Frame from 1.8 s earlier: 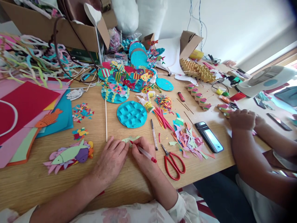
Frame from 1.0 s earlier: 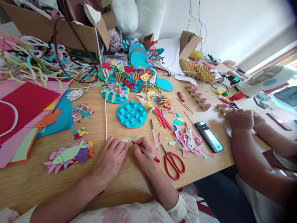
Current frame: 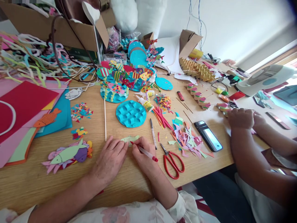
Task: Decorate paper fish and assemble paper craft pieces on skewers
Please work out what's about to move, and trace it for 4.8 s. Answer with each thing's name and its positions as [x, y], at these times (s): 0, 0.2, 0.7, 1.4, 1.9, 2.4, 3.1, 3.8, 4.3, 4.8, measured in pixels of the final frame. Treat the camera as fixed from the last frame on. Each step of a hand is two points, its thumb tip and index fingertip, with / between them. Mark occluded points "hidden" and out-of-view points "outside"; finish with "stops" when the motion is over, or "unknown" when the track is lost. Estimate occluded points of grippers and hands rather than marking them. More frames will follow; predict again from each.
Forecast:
red pen: [145, 152] [146, 151] [145, 151] [149, 150] [148, 150] [147, 150] [150, 150] stops
right hand: [135, 145]/[134, 147] [136, 145]/[136, 146] [135, 145]/[134, 146] [139, 143]/[138, 144] [137, 145]/[137, 147] [137, 145]/[136, 146] [139, 144]/[139, 146] stops

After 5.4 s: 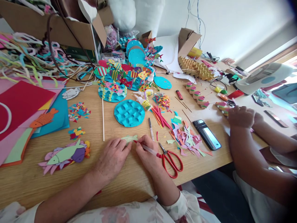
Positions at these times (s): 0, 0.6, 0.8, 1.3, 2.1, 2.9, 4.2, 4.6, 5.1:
right hand: [138, 144]/[138, 146] [137, 142]/[137, 144] [137, 142]/[137, 143] [137, 141]/[137, 143] [139, 143]/[138, 145] [133, 143]/[132, 144] stops

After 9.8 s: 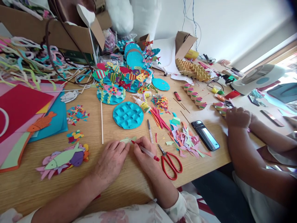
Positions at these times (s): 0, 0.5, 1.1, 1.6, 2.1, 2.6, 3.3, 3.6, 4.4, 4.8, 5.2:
red pen: [146, 151] [145, 151] [146, 151] [146, 151] [146, 150] [146, 150] [149, 149] [147, 150] [142, 147] [147, 132] [139, 134]
left hand: [123, 153]/[129, 145] [123, 153]/[129, 145] [123, 153]/[129, 145] [123, 153]/[129, 145] [122, 153]/[129, 144] [122, 153]/[129, 144] [122, 152]/[129, 145] [122, 152]/[129, 144] [106, 136]/[112, 133] [109, 142]/[115, 138] [114, 144]/[122, 140]
right hand: [136, 144]/[135, 146] [135, 144]/[135, 146] [135, 144]/[134, 146] [136, 145]/[136, 147] [137, 144]/[136, 145] [137, 144]/[136, 146] [139, 144]/[138, 144] [137, 145]/[137, 146] [144, 139]/[139, 133] [141, 138]/[141, 130] [135, 139]/[137, 144]

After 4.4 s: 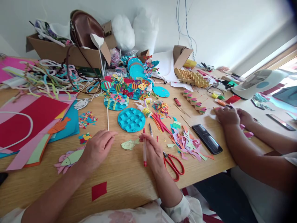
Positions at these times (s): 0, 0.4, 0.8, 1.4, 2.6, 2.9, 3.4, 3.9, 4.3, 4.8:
red pen: [144, 147] [149, 135] [141, 136] [140, 137] [141, 145] stops
light green paper fish with drawn scales: [129, 145] [129, 145] [129, 145] [125, 145] [55, 128] [52, 130] stops
plain light green paper fish: [73, 157] [73, 157] [73, 157] [73, 157] [73, 157] [73, 157] [73, 157] [76, 156] [75, 156] [74, 163]
left hand: [112, 137]/[117, 135] [115, 144]/[120, 140] [119, 145]/[126, 142] [120, 143]/[123, 139] [51, 128]/[50, 124] [74, 150]/[79, 148] [77, 160]/[80, 152] [74, 161]/[76, 155] [75, 160]/[72, 158] [74, 156]/[70, 158]
right hand: [146, 140]/[141, 135] [144, 140]/[144, 133] [138, 141]/[140, 146] [132, 142]/[136, 145] [135, 150]/[138, 154] stops

